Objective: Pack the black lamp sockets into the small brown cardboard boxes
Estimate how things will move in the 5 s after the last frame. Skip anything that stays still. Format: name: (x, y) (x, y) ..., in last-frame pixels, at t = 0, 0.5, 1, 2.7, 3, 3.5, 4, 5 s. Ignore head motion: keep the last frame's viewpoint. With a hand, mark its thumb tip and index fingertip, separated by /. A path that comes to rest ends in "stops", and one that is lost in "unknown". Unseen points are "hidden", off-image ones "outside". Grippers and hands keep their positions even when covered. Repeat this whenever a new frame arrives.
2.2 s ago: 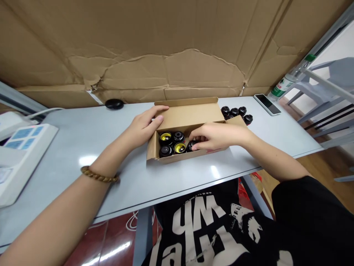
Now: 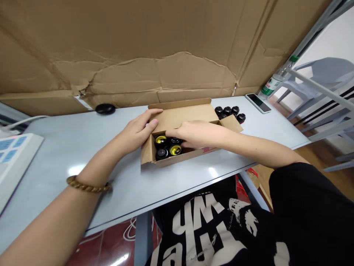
black lamp socket: (174, 140) (247, 102) (240, 122) hidden hidden hidden hidden hidden
black lamp socket: (175, 150) (175, 150) (175, 150) (247, 126) (243, 127) stops
black lamp socket: (160, 141) (160, 141) (160, 141) (160, 141) (160, 141) (160, 141) (171, 144) (264, 112)
right hand: (183, 140)/(167, 139) (249, 110)/(247, 95) (235, 135)/(234, 126) (241, 132)/(247, 122) (239, 134)/(244, 124) (186, 139)/(173, 138) (179, 147)/(166, 142) (253, 120)/(259, 102)

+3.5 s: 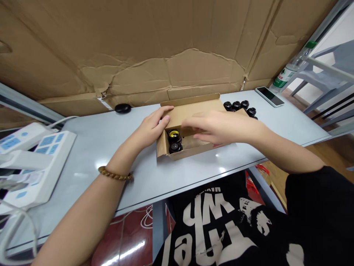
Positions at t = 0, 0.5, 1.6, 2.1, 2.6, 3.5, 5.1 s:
black lamp socket: (174, 137) (182, 139) (276, 104) (258, 119) (263, 128) stops
black lamp socket: (175, 148) (175, 148) (175, 148) (175, 148) (175, 148) (272, 126) hidden
right hand: (196, 133)/(184, 133) (190, 141)/(177, 137) (264, 112)/(271, 93) (254, 127)/(255, 112) (186, 139)/(189, 139) (273, 121)/(272, 120) (207, 113)/(197, 115)

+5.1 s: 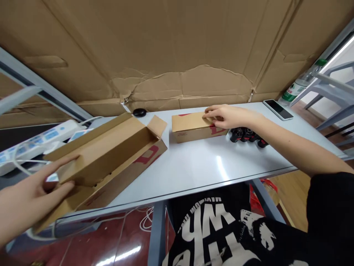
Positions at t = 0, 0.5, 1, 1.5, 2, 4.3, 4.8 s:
small brown cardboard box: hidden (85, 154) (98, 148) stops
small brown cardboard box: (199, 126) (201, 127) (191, 141) (197, 132) (192, 133) (199, 133) (199, 133)
right hand: (214, 122)/(204, 123) (204, 130)/(195, 124) (197, 141)/(189, 138) (205, 103)/(200, 105) (207, 141)/(207, 133) unknown

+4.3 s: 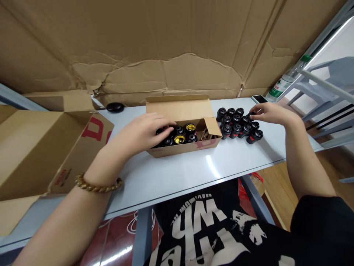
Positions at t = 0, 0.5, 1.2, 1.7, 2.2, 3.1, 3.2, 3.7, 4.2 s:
black lamp socket: (190, 129) (189, 131) (194, 123) (248, 80) (254, 102) (247, 112) stops
left hand: (171, 128)/(175, 129) (171, 128)/(174, 129) (172, 128)/(174, 129) (172, 128)/(175, 129) (171, 127)/(174, 129) (172, 127)/(175, 130) (172, 127)/(175, 129) (167, 125)/(170, 130) (162, 121)/(172, 117)

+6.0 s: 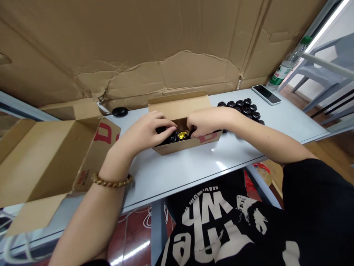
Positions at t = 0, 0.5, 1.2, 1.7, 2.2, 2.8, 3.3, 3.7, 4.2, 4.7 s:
black lamp socket: (193, 133) (255, 111) (241, 130) (247, 130) stops
black lamp socket: (183, 135) (183, 135) (181, 134) (182, 132) (185, 120) (223, 143) (223, 154) (224, 164) (224, 180) (230, 133)
left hand: (175, 128)/(176, 130) (183, 133)/(183, 131) (183, 134)/(184, 134) (182, 132)/(182, 136) (175, 119)/(173, 124) (172, 131)/(173, 131) (173, 131)/(174, 133) (174, 131)/(174, 131) (172, 132)/(171, 135) (169, 127)/(169, 130)
right hand: (197, 135)/(202, 138) (256, 108)/(254, 108) (238, 128)/(231, 128) (231, 121)/(225, 120) (192, 133)/(187, 114) (235, 132)/(232, 131) (185, 232)/(178, 229) (173, 213)/(170, 211) (222, 185)/(214, 178) (232, 134)/(227, 132)

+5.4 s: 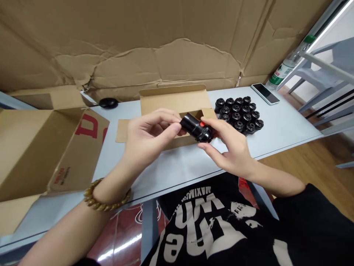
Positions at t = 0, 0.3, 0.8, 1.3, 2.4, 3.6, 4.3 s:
black lamp socket: (196, 128) (241, 125) (232, 139) (229, 142) stops
black lamp socket: (166, 135) (166, 135) (166, 135) (169, 129) (253, 116) hidden (240, 138)
black lamp socket: hidden hidden hidden hidden (154, 129) (204, 124) (251, 137)
left hand: (186, 125)/(181, 132) (171, 128)/(171, 129) (168, 130)/(168, 132) (165, 127)/(158, 132) (154, 126)/(153, 126) (177, 124)/(177, 119) (157, 133)/(152, 137)
right hand: (197, 145)/(194, 121) (241, 130)/(240, 118) (230, 133)/(236, 130) (163, 137)/(169, 134) (252, 123)/(251, 109) (201, 133)/(195, 118) (250, 143)/(254, 131)

